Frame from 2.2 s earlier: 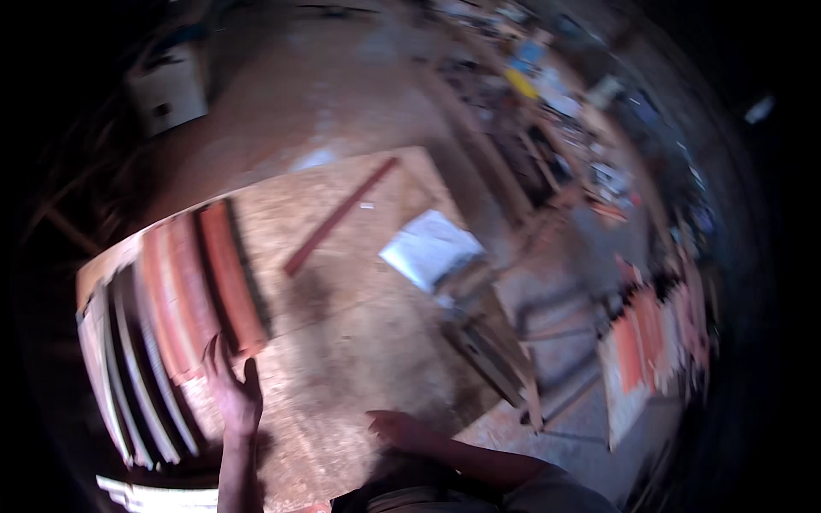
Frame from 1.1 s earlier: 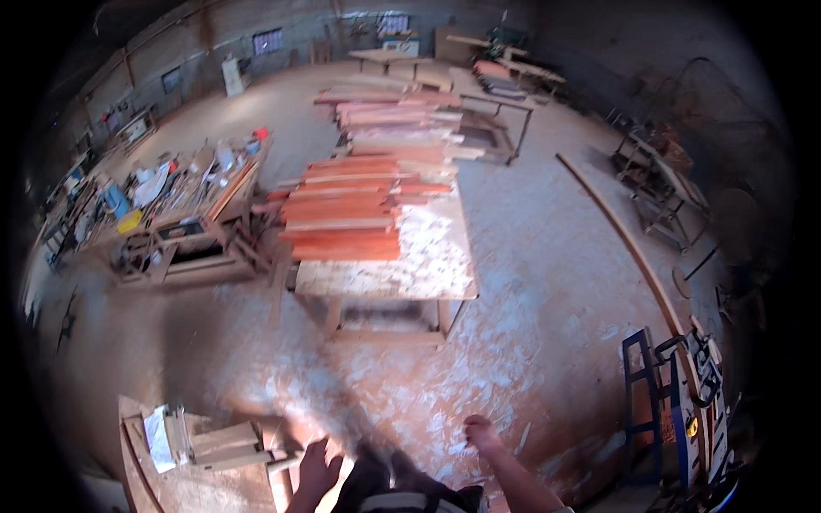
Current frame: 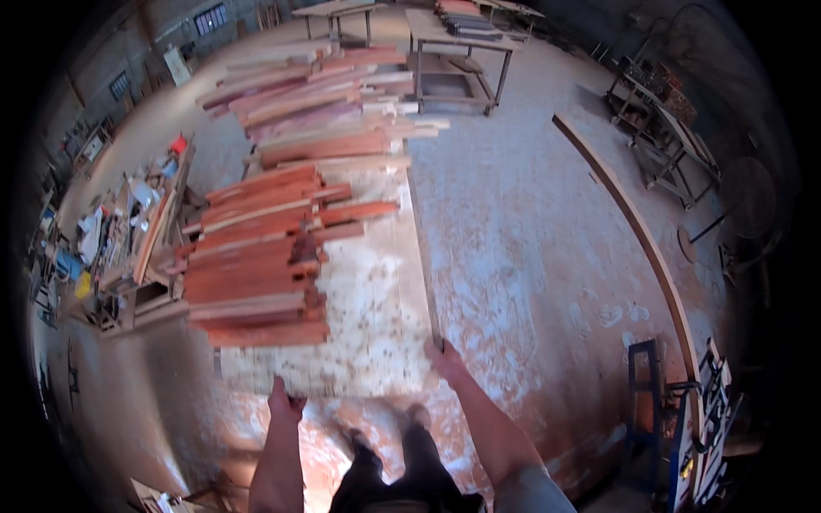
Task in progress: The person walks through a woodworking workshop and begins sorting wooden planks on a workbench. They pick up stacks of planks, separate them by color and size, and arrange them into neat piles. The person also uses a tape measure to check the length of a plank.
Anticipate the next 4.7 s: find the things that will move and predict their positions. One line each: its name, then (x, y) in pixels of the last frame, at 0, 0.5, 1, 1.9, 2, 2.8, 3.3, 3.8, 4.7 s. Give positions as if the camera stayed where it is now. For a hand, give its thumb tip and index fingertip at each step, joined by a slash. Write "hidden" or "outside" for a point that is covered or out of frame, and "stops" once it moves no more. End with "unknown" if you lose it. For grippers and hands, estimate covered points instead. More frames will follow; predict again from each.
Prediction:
plywood-topped cart loaded with planks: (331, 263) (333, 244) (334, 232) stops
bundle of cream and grey slats: hidden hidden hidden (275, 55) (275, 55) (275, 55) (275, 55) (284, 53) (299, 58)
bundle of pink and tan slats: hidden hidden hidden (292, 50) (292, 50) (292, 50) (292, 50) (300, 48) (321, 55)
pair of brown slats: hidden hidden hidden hidden hidden (307, 46) (307, 46) (307, 43) (330, 51)
left hand: (275, 375)/(287, 372) (277, 375)/(286, 373) (291, 373)/(295, 377) (361, 354)/(340, 350) (362, 331)/(344, 329) (285, 82)/(271, 93) (280, 69)/(278, 76) (296, 66)/(284, 76) (334, 67)/(309, 78)
right hand: (425, 344)/(435, 341) (425, 348)/(443, 342) (433, 344)/(442, 341) (492, 291)/(484, 284) (487, 261)/(479, 256) (397, 52)/(391, 46) (354, 47)/(348, 48) (352, 45)/(344, 48) (359, 48)/(352, 44)

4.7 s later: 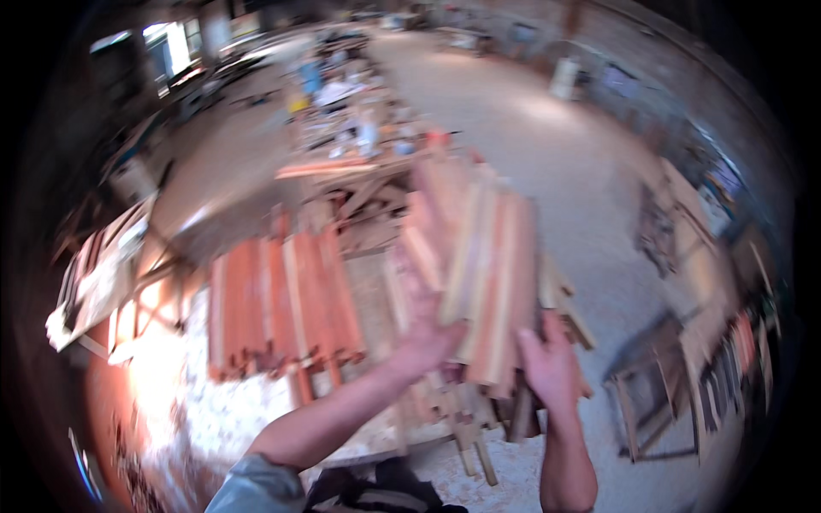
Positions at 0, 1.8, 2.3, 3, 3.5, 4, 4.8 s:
bundle of cream and grey slats: (470, 254) (202, 431) (205, 437) stops
bundle of pink and tan slats: (495, 282) (212, 424) (213, 428) (209, 429) stops
pair of brown slats: (517, 289) (222, 413) stops
long dark slat: (531, 295) (233, 409) stops
left hand: (462, 323)/(445, 288) (240, 458)/(225, 455) (250, 464)/(232, 459) (249, 468)/(236, 460) (259, 470)/(262, 469) (260, 471)/(261, 465) (252, 475)/(254, 470)
right hand: (528, 337)/(547, 315) (256, 439)/(255, 406) (259, 442)/(259, 416) (299, 457)/(297, 452) (297, 487)/(299, 487) (288, 476)/(288, 478) (288, 487)/(288, 487)

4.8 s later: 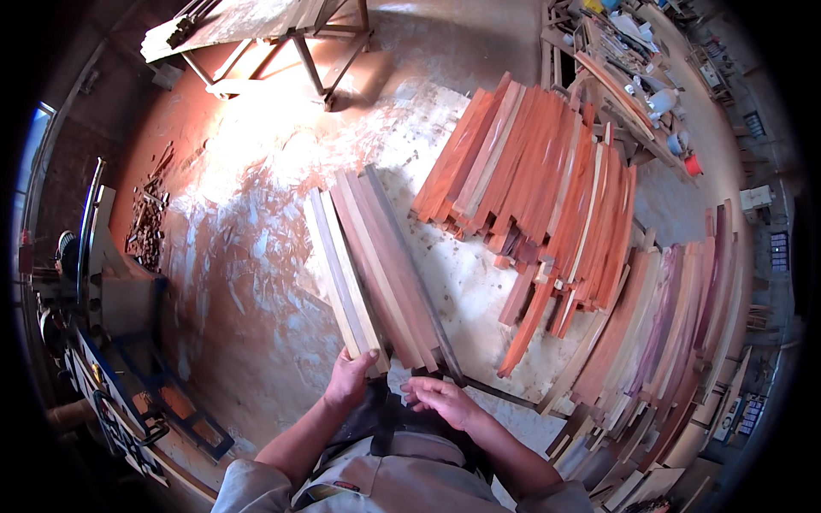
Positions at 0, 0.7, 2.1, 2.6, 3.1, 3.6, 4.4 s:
bundle of cream and grey slats: (337, 276) (323, 296) (499, 140) (532, 163) stops
left hand: (374, 352)/(375, 342) (364, 388)/(366, 374) (399, 349)/(381, 321) (375, 352)/(363, 333) (403, 360)/(403, 355) (407, 359)/(413, 354) (413, 357)/(418, 355)
right hand: (416, 391)/(405, 382) (336, 335)/(347, 326) (523, 201)/(547, 172) (526, 230)/(540, 205) (437, 375)/(453, 349) (436, 370)/(452, 350) (452, 360)/(462, 342)

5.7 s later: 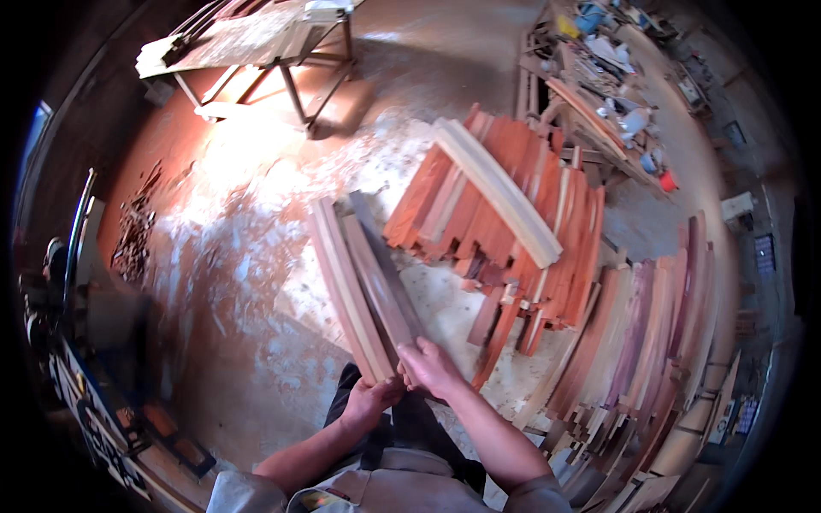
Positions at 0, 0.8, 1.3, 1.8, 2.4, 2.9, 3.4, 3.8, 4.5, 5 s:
bundle of pink and tan slats: (346, 292) (338, 293) (344, 293) (343, 292) (340, 272) (319, 269) (347, 254) (354, 289) stops
pair of brown slats: (377, 280) (481, 195) (497, 203) stops
long dark slat: (394, 276) (394, 276) (394, 276) (386, 276) (389, 290) (490, 341) stops
left hand: (392, 379)/(398, 378) (383, 380)/(387, 377) (363, 372)/(358, 366) (363, 340)/(339, 320) (354, 318)/(325, 299) (355, 278)/(317, 249) (428, 271)/(399, 227) (639, 362)/(661, 322) (668, 373)/(682, 339) (659, 378)/(676, 348)
right hand: (402, 346)/(402, 355) (514, 256)/(527, 251) (431, 340)/(446, 318) (417, 356)/(431, 340) (397, 365)/(405, 349) (575, 399)/(589, 381) (670, 385)/(692, 379) (665, 396)/(687, 381) (665, 387)/(688, 372) (660, 407)/(681, 389)

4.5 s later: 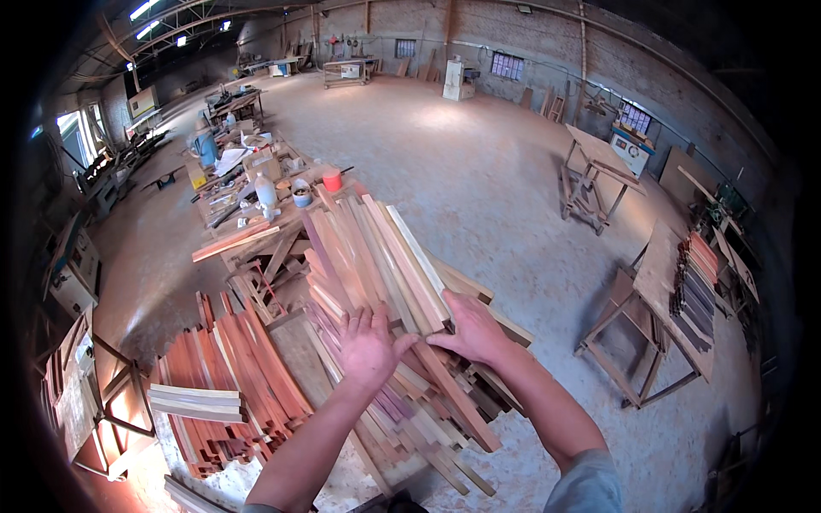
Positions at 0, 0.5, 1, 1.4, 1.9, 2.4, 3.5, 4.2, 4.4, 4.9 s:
bundle of tan, pink and white slats: (400, 265) (403, 289) (411, 310) (408, 313) (405, 310) (399, 330) (176, 447) (191, 440) stops
left hand: (412, 337)/(380, 305) (396, 361)/(370, 327) (392, 355)/(371, 337) (403, 371)/(372, 343) (398, 365)/(372, 340) (426, 363)/(396, 341) (226, 474)/(209, 475) (240, 466)/(224, 471) (241, 464)/(226, 467) (242, 460)/(236, 457)
right hand: (434, 340)/(448, 291) (443, 365)/(447, 320) (456, 379)/(457, 344) (449, 371)/(446, 340) (444, 345)/(442, 327) (465, 352)/(461, 324) (233, 451)/(222, 428) (261, 447)/(266, 425) (263, 448)/(266, 424) (263, 441)/(266, 442)

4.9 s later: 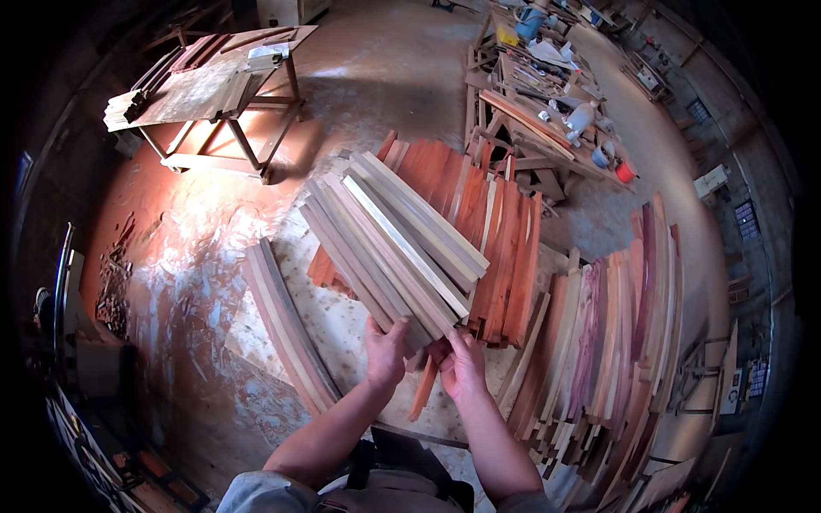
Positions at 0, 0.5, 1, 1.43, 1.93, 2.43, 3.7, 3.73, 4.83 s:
bundle of tan, pink and white slats: (382, 263) (381, 261) (386, 255) (385, 256) (390, 249) stops
single grey-tan slat: hidden hidden hidden (389, 265) (411, 281) (432, 321) (407, 337) (407, 337) (321, 326)
left hand: (405, 320)/(393, 307) (404, 320)/(397, 312) (417, 305)/(412, 299) (410, 311)/(409, 304) (413, 300)/(416, 297) (413, 294)/(412, 287) (394, 328)/(408, 319) (393, 327)/(407, 318) (280, 338)/(264, 323)
right hand: (452, 327)/(449, 328) (434, 329)/(435, 327) (445, 311)/(442, 311) (461, 328)/(458, 318) (498, 339)/(490, 331) (517, 383)/(527, 364) (477, 424)/(482, 421) (475, 424)/(480, 421) (358, 398)/(361, 379)

